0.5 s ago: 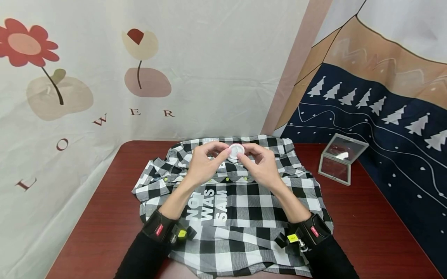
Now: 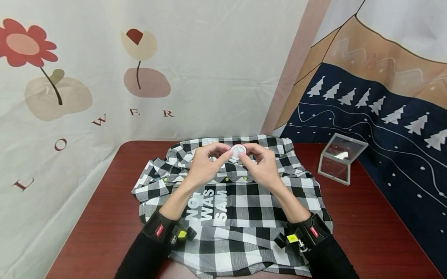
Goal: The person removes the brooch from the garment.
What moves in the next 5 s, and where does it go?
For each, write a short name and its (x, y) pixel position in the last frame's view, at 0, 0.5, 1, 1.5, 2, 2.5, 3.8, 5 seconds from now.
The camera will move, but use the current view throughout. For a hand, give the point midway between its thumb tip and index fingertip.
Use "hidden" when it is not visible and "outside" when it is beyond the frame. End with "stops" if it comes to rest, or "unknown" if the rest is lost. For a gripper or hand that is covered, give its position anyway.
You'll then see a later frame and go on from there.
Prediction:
round red and white brooch: (238, 152) (239, 153) (239, 153) (238, 153) (234, 153) (235, 157) (235, 160) (247, 160)
left hand: (234, 152) (235, 154) (235, 155) (234, 154) (230, 153) (230, 155) (233, 158) (241, 159)
right hand: (240, 153) (241, 153) (241, 153) (240, 153) (239, 151) (238, 154) (237, 159) (248, 162)

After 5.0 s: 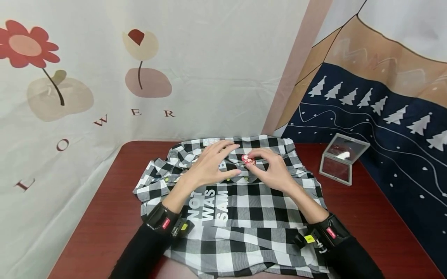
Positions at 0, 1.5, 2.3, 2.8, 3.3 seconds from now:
round red and white brooch: (248, 160) (314, 158) (336, 164) stops
left hand: (241, 159) (282, 169) (294, 175) stops
right hand: (249, 162) (315, 160) (338, 163) stops

